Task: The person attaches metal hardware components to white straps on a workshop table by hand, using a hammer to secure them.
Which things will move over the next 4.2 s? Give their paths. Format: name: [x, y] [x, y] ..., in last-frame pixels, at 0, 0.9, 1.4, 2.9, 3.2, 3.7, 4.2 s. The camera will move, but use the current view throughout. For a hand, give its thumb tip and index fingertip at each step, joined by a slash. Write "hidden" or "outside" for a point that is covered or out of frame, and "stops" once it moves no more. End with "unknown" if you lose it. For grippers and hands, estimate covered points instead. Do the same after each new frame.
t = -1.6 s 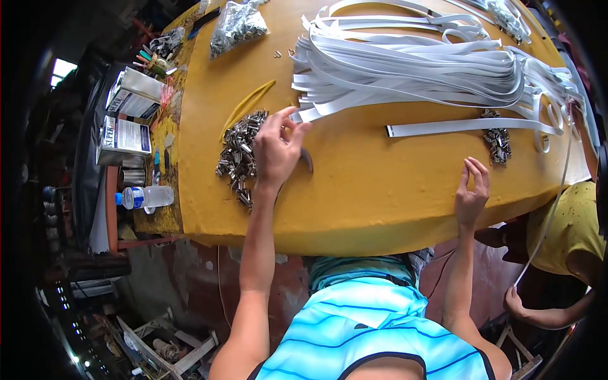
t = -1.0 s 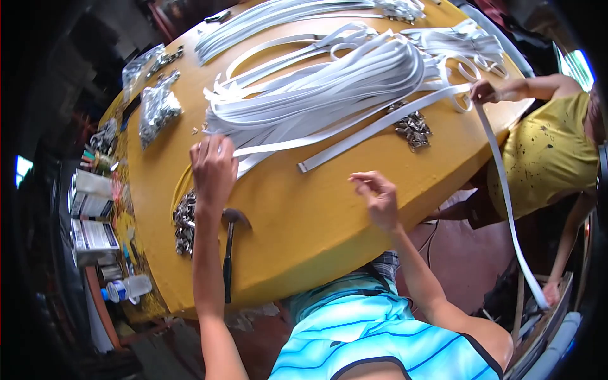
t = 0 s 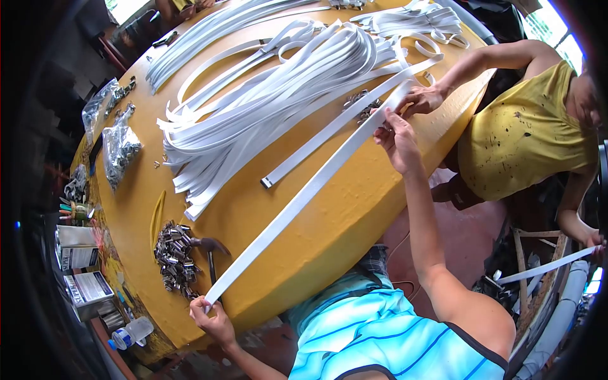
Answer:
white webbing strap: [351, 144] [323, 174] [307, 192] [299, 198] [301, 197] [296, 204] [302, 199]
left hand: [211, 302]/[206, 304] [256, 263]/[251, 257] [187, 283]/[183, 279] [225, 285]/[222, 277] [219, 291]/[217, 284] [231, 283]/[229, 275] [236, 282]/[234, 274]
right hand: [388, 109]/[374, 112] [272, 255]/[258, 249] [266, 253]/[255, 251] [241, 268]/[236, 263] [243, 271]/[236, 266] stops

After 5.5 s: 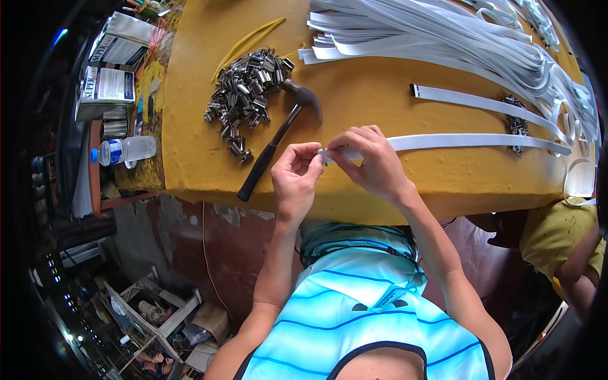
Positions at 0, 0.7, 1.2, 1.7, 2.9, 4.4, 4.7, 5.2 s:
claw hammer with black handle: [279, 135] [279, 135] [279, 135] [279, 135] [279, 135] [311, 175] [311, 178] [283, 134]
white webbing strap: [456, 140] [457, 140] [461, 148] [463, 146] [459, 143] [457, 145] [457, 145] [472, 141]
metal strap end clip: [321, 154] [324, 155] [326, 153] [330, 156] [324, 153] hidden [342, 139] [355, 136]
left hand: [321, 157]/[319, 147] [323, 155]/[323, 147] [325, 155]/[325, 146] [328, 157]/[328, 147] [330, 157]/[325, 141] [307, 183]/[311, 155] [309, 185]/[313, 159] [284, 140]/[285, 118]
right hand: [333, 158]/[334, 149] [333, 165]/[332, 150] [336, 164]/[331, 152] [333, 152]/[337, 154] [331, 148]/[337, 147] [356, 146]/[353, 132] [355, 146]/[352, 132] [381, 144]/[379, 130]

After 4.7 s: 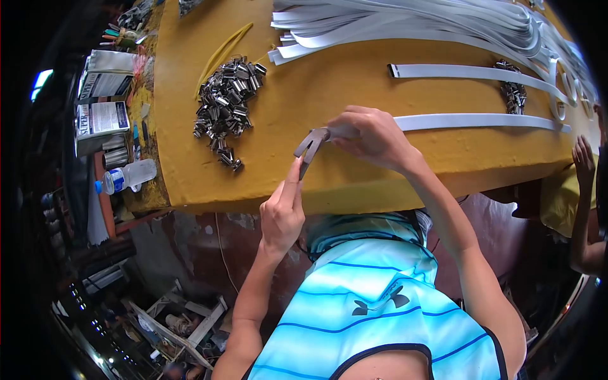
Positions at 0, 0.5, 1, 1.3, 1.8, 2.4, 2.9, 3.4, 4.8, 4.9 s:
claw hammer with black handle: [296, 178] [265, 139] stops
white webbing strap: [454, 121] [473, 113] [500, 103] stops
white webbing strap: hidden hidden hidden hidden outside [483, 55] [472, 67] [429, 67] stops
metal strap end clip: [325, 134] [339, 128] [406, 88] [410, 93] stops
left hand: [297, 185]/[296, 159] [268, 144]/[264, 123] [267, 144]/[262, 126] [272, 110]/[267, 98] outside [295, 60]/[280, 42] [280, 133]/[270, 118] [241, 145]/[234, 135] [297, 156]/[297, 148] [309, 158]/[303, 144]
right hand: [337, 139]/[333, 125] [364, 132]/[359, 119] [425, 99]/[421, 82] [413, 105]/[413, 93] [414, 108]/[414, 99] [413, 109]/[415, 101] [408, 111]/[409, 104] [381, 120]/[376, 112] [310, 159]/[303, 144] [316, 158]/[309, 145]

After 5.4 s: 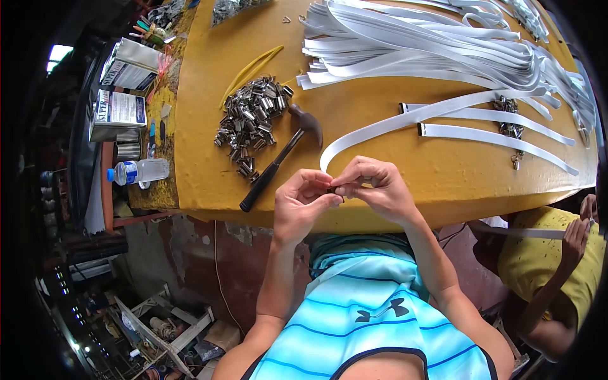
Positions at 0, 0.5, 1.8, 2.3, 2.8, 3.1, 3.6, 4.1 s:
white webbing strap: [440, 108] [424, 112] [421, 113] [421, 115] [422, 114] [420, 115] [416, 116] [415, 116]
metal strap end clip: [333, 190] [333, 193] [279, 192] [302, 181] stops
left hand: [339, 197]/[329, 179] [307, 187]/[305, 177] [274, 191]/[273, 178] [298, 177]/[298, 165] [297, 179]/[298, 167] [298, 182]/[301, 169] [300, 183]/[304, 174] [303, 181]/[303, 172]
right hand: [341, 191]/[334, 185] [323, 175]/[315, 171] [308, 176]/[308, 168] [323, 173]/[322, 165] [322, 174]/[320, 167] [321, 175]/[321, 169] [316, 181]/[315, 176] [318, 182]/[316, 178]

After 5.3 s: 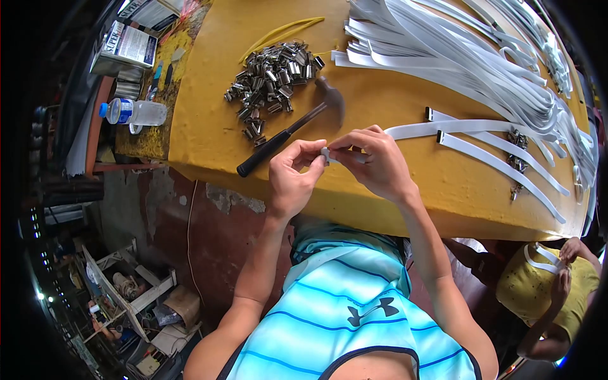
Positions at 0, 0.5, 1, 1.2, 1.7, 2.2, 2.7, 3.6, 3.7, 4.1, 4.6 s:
white webbing strap: [454, 126] [457, 125] [456, 124] [454, 123] [455, 125] [458, 125] [467, 124] [471, 127] stops
metal strap end clip: [325, 155] [330, 155] [327, 152] [324, 151] [323, 151] [326, 151] [334, 145] [314, 140] [318, 140] stops
left hand: [324, 156]/[324, 143] [328, 154]/[326, 142] [324, 155]/[323, 144] [322, 154]/[321, 143] [324, 155]/[324, 145] [324, 154]/[324, 144] [332, 147]/[333, 135] [315, 141]/[314, 131] [318, 142]/[317, 132] stops
right hand: [337, 157]/[335, 150] [341, 157]/[339, 149] [346, 155]/[342, 142] [343, 162]/[334, 141] [335, 165]/[331, 145] [336, 162]/[337, 151] [344, 159]/[342, 140] outside outside outside outside/[331, 372]

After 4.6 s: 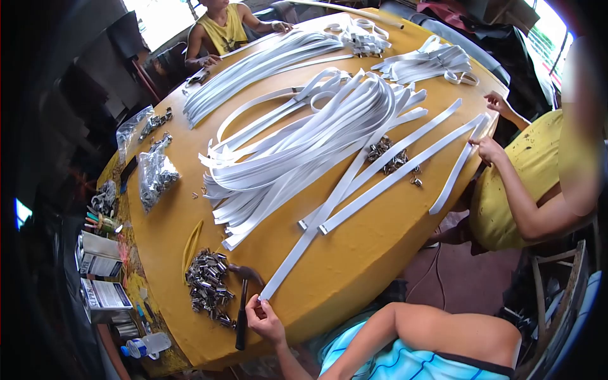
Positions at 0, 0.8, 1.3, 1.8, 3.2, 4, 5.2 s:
white webbing strap: [340, 190] [322, 208] [328, 201] [323, 210] [306, 227] [307, 231] [313, 229]
metal strap end clip: [260, 299] [261, 301] [261, 299] [262, 299] [265, 304] [272, 302] [271, 302]
right hand: outside outside [309, 366]/[312, 360] [328, 366]/[324, 363] [271, 301]/[268, 299] [269, 300]/[276, 298] [272, 303]/[273, 297]

